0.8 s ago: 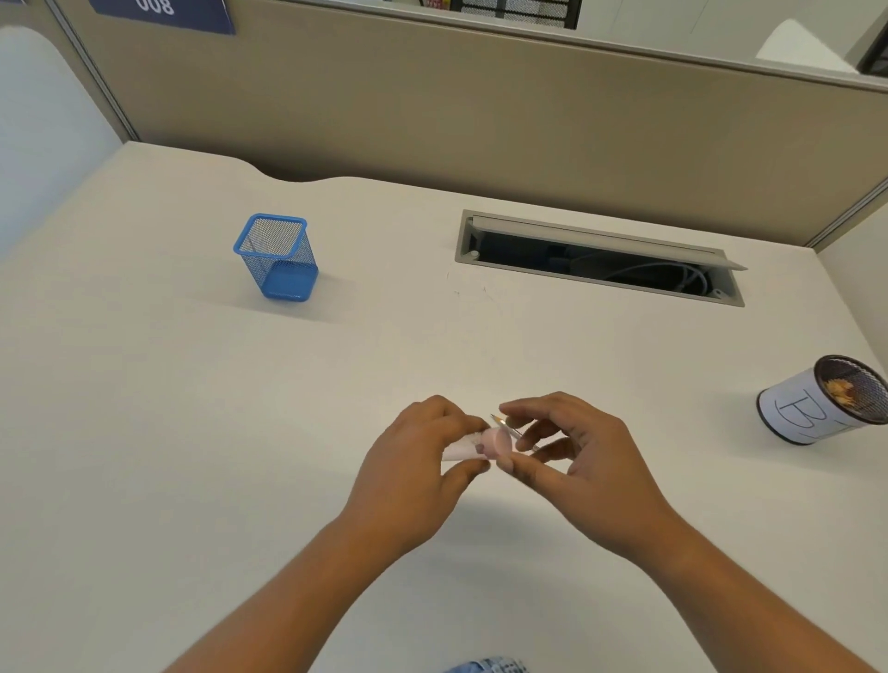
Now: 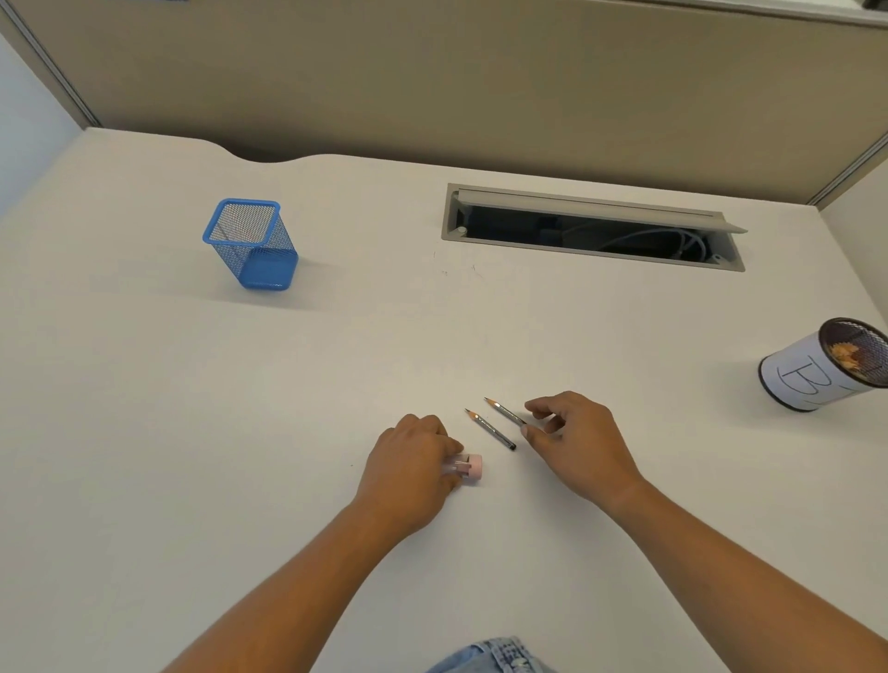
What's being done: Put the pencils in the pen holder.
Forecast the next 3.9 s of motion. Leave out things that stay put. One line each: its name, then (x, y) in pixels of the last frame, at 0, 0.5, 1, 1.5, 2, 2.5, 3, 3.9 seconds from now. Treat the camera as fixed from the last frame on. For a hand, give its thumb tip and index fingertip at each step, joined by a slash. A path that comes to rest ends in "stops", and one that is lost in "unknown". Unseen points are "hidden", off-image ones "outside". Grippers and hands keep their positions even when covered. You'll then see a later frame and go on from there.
short dark pencil: (491, 430) (491, 430) (491, 429) (480, 409) (301, 266) (218, 203) (224, 225) (233, 260)
short dark pencil: (509, 413) (511, 415) (510, 412) (510, 408) (454, 407) (355, 301) (300, 234) (244, 219)
left hand: (465, 466)/(467, 438) (465, 479)/(448, 418) (465, 419)/(470, 397) (459, 402)/(459, 403) (278, 270)/(277, 267) (180, 187)/(207, 193) (220, 233)/(231, 215) (260, 333)/(244, 323)
right hand: (526, 425)/(527, 406) (524, 428)/(525, 408) (524, 423)/(517, 405) (527, 424)/(514, 404) (460, 426)/(451, 416) (355, 309)/(347, 267) (299, 231)/(286, 192) (241, 207)/(240, 204)

